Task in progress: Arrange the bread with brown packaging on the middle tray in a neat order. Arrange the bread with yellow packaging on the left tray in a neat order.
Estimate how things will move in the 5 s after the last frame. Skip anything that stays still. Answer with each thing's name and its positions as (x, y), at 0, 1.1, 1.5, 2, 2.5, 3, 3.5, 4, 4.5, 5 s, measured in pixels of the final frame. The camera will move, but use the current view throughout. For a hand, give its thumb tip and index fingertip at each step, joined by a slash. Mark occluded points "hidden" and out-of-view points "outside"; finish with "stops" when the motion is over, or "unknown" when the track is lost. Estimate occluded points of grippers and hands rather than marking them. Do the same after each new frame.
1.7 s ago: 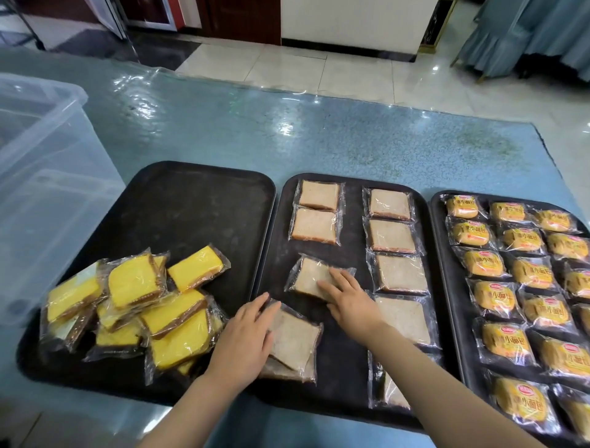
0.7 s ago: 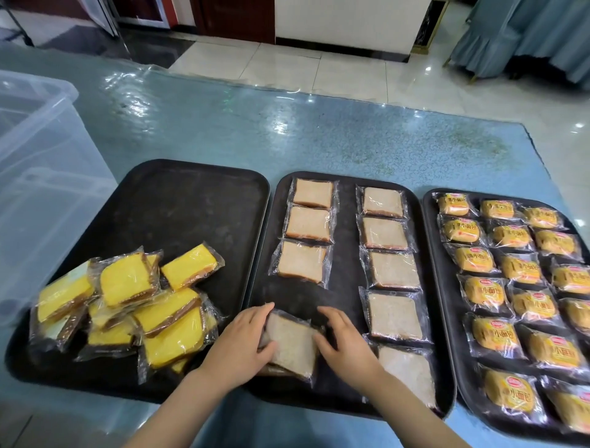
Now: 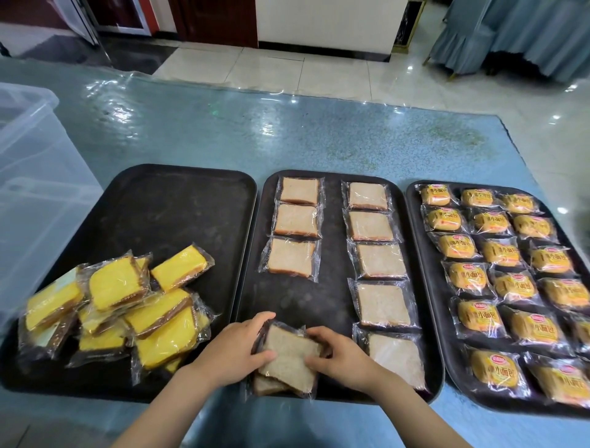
wrapped brown bread slice: (289, 357) (286, 299) stops
wrapped brown bread slice: (269, 384) (269, 384) (269, 384) (280, 375) (280, 396) (290, 361) (289, 360) (286, 354) (285, 347) (285, 347)
left hand: (277, 351)/(276, 309) (267, 318)/(277, 292) (265, 319)/(276, 293) (275, 393)/(278, 337) (263, 392)/(282, 357) (272, 347)/(264, 311) (273, 367)/(278, 340) (272, 372)/(269, 330) (267, 352)/(266, 322) (181, 285)/(196, 263)
right hand: (307, 359)/(304, 333) (300, 323)/(296, 309) (310, 327)/(301, 309) (297, 384)/(293, 339) (296, 397)/(294, 355) (307, 349)/(316, 316) (297, 357)/(300, 320) (305, 372)/(301, 350) (317, 359)/(310, 326) (225, 303)/(233, 269)

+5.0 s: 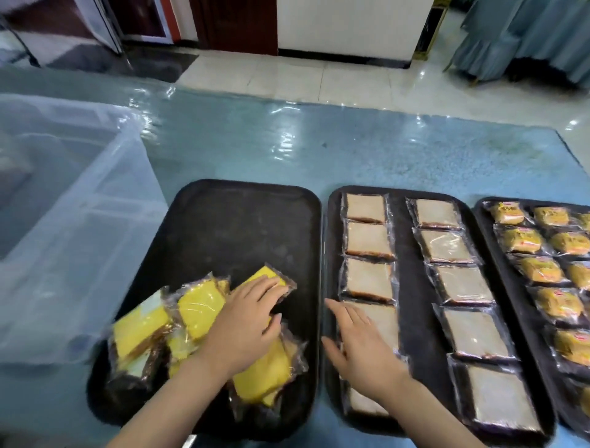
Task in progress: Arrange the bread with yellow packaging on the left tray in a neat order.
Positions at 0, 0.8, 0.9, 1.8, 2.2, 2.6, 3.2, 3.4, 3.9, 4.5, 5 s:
wrapped yellow bread slice: (201, 308) (203, 288) (211, 272) (207, 194) stops
wrapped yellow bread slice: (267, 280) (267, 280) (267, 280) (267, 280) (267, 280) (249, 285) (263, 235) (273, 213) (281, 203) stops
wrapped yellow bread slice: (222, 287) (222, 287) (222, 287) (222, 287) (222, 287) (203, 289) (205, 281) (206, 281) (207, 282) (195, 275) (206, 254)
left hand: (278, 316)/(286, 290) (186, 274)/(197, 263) (180, 269)/(195, 256) (182, 261)/(188, 233) (184, 254)/(188, 236) (202, 271)/(214, 257) (201, 260)/(208, 245) (198, 260)/(207, 245) (198, 260)/(207, 246) (191, 261)/(198, 251) (173, 278)/(172, 262)
right hand: (322, 336)/(324, 298) (181, 318)/(198, 281) (202, 301)/(207, 272) (196, 213)/(198, 192) (202, 220)/(207, 201) (243, 289)/(241, 275) (260, 245)/(259, 227) (262, 226)/(270, 207) (270, 216)/(280, 198) (182, 293)/(200, 265) (205, 272)/(203, 249)

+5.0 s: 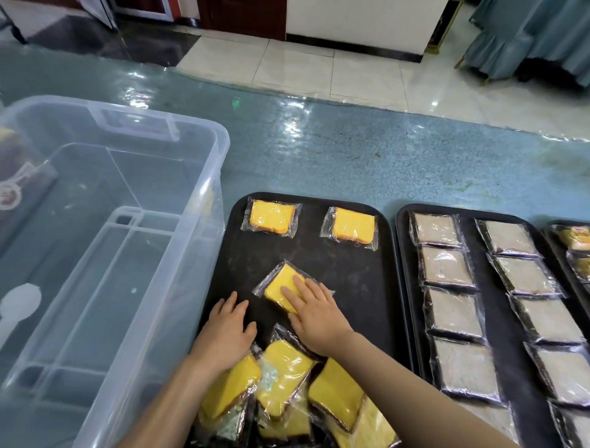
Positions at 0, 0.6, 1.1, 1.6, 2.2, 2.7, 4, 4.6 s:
wrapped yellow bread slice: (288, 287) (253, 255) (256, 256) (255, 258) (255, 258) (255, 258) (256, 255) (261, 254)
wrapped yellow bread slice: (337, 392) (337, 392) (337, 392) (333, 384) (336, 353) (345, 314) (346, 268) (346, 268)
wrapped yellow bread slice: (281, 376) (281, 376) (281, 376) (282, 378) (281, 374) (276, 363) stops
left hand: (254, 316)/(244, 294) (255, 318)/(245, 290) (255, 319)/(247, 292) (282, 339)/(290, 320) (284, 343)/(289, 323) (278, 327)/(276, 303) (280, 291)/(277, 259) (278, 297)/(272, 263)
right hand: (290, 309)/(283, 281) (255, 276)/(245, 252) (269, 295)/(261, 266) (343, 386)/(331, 370) (340, 359)/(338, 322) (344, 332)/(359, 299) (333, 291)/(343, 263) (340, 306)/(348, 275)

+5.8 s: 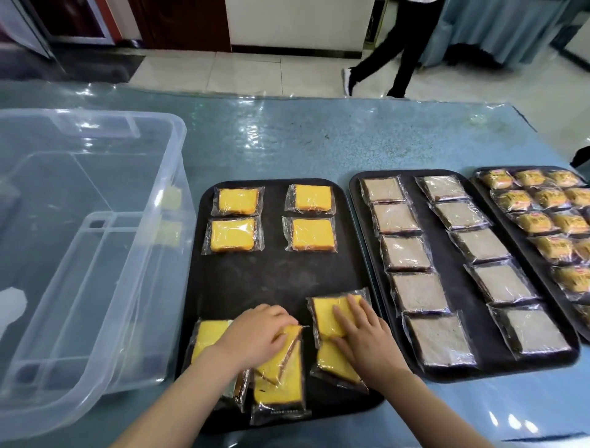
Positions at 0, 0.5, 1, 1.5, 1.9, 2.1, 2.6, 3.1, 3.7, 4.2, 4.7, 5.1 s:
wrapped yellow bread slice: (336, 316) (280, 276) (256, 271) (233, 275) (227, 272) stops
wrapped yellow bread slice: (338, 361) (338, 361) (338, 361) (338, 361) (338, 361) (338, 361) (338, 361) (338, 361) (338, 361) (343, 348) (324, 302) (310, 272)
left hand: (288, 328)/(302, 316) (266, 308)/(271, 283) (240, 290)/(242, 269) (236, 292)/(234, 275) (237, 285)/(235, 260) (239, 280)/(235, 256) (243, 279)/(234, 255) (242, 279)/(234, 254) (248, 283)/(249, 263) (282, 310)/(290, 306) (277, 315)/(288, 314) (278, 322)/(285, 307)
right hand: (332, 327)/(337, 312) (283, 298)/(282, 280) (261, 305)/(257, 291) (245, 295)/(237, 292) (231, 235)/(220, 222) (234, 243)/(226, 230) (237, 236)/(233, 234) (232, 216)/(231, 203) (300, 276)/(293, 257) (367, 374)/(337, 346) (335, 328)/(331, 308) (313, 292)/(313, 274)

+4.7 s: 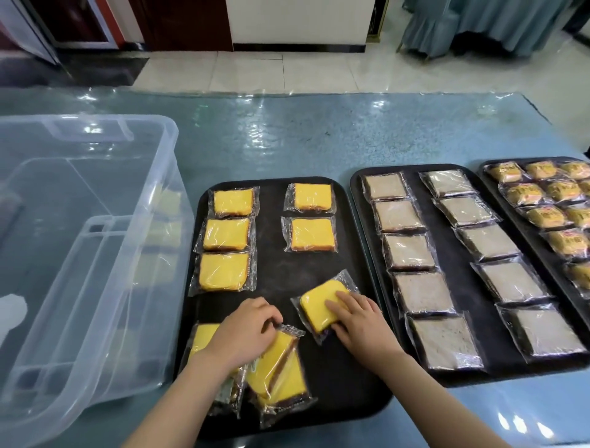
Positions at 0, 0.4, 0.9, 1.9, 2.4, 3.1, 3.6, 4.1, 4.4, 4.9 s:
wrapped yellow bread slice: (324, 304) (310, 274) (312, 274) (312, 274) (312, 274) (312, 274) (312, 274) (307, 271) (313, 267) (313, 262)
wrapped yellow bread slice: (271, 362) (271, 361) (268, 373) (334, 338) (343, 341) (323, 321) (320, 320) (325, 319) (334, 314) (337, 309)
left hand: (275, 318)/(286, 317) (276, 326)/(283, 310) (276, 340)/(280, 335) (313, 320)/(324, 319) (310, 348)/(305, 325) (315, 345)/(311, 311) (309, 334)/(306, 302) (313, 319)/(299, 281) (322, 311)/(305, 276) (326, 304)/(304, 271)
right hand: (336, 331)/(332, 310) (312, 294)/(313, 275) (323, 319)/(319, 291) (356, 328)/(345, 337) (366, 353)/(361, 340) (336, 354)/(330, 318) (340, 338)/(335, 309) (314, 271)/(315, 247) (322, 267)/(325, 244) (321, 262)/(324, 239)

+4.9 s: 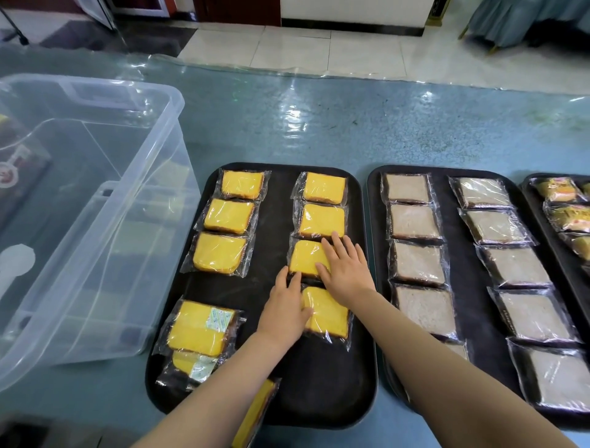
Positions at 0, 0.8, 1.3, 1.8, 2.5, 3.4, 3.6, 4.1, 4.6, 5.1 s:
wrapped yellow bread slice: (324, 311) (313, 305) stops
wrapped yellow bread slice: (254, 413) (254, 413) (238, 411) (252, 399) (312, 383) (313, 370) stops
wrapped yellow bread slice: (201, 328) (201, 328) (201, 328) (201, 328) (201, 328) (201, 318) (207, 323) (216, 333) (214, 360) (217, 328)
left hand: (313, 304)/(298, 267) (292, 311)/(286, 279) (249, 356)/(263, 345) (271, 427)/(257, 362) (283, 409)/(311, 389) (210, 334)/(217, 310) (184, 335)/(183, 297) (197, 327)/(188, 292) (207, 334)/(200, 319) (196, 307)/(200, 284)
right hand: (317, 260)/(325, 236) (320, 333)/(325, 300) (282, 397)/(264, 373) (281, 396)/(271, 383) (326, 413)/(336, 408) (269, 358)/(257, 340) (234, 346)/(232, 328) (218, 337)/(233, 319) (220, 354)/(236, 345) (224, 323)/(245, 335)

